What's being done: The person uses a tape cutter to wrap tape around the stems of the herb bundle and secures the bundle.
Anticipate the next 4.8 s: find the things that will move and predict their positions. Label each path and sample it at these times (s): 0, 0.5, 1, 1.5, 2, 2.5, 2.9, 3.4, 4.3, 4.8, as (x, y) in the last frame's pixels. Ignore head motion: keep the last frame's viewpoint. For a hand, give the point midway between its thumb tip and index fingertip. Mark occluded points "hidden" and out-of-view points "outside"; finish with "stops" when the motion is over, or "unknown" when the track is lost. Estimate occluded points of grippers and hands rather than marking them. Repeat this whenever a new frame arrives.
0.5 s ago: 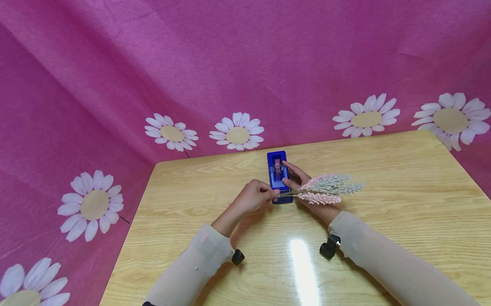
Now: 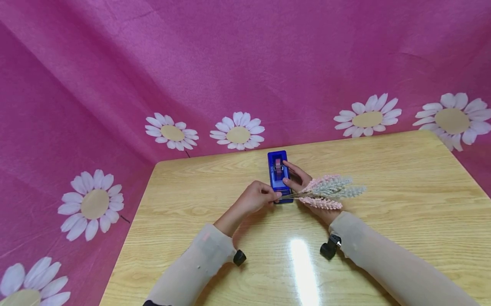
pink and green herb bundle: (305, 194) (305, 194) (306, 193) (305, 193) (304, 193) (303, 200) (304, 199) (304, 199) (297, 187) (292, 182)
left hand: (281, 196) (281, 195) (281, 196) (282, 198) (281, 199) (282, 203) (282, 203) (280, 201) (275, 200) (271, 193)

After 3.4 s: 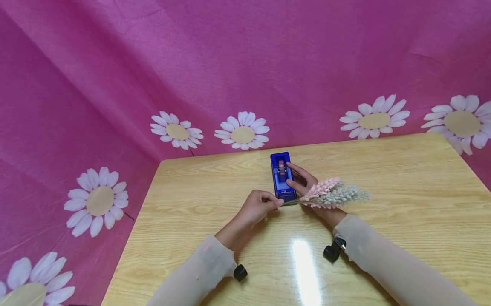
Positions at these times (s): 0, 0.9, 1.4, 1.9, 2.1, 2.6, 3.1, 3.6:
pink and green herb bundle: (308, 200) (302, 189) (296, 183) (290, 181) (286, 178) (273, 175) (255, 173) (246, 177)
left hand: (284, 202) (279, 201) (275, 194) (272, 194) (270, 193) (262, 190) (254, 189) (245, 190)

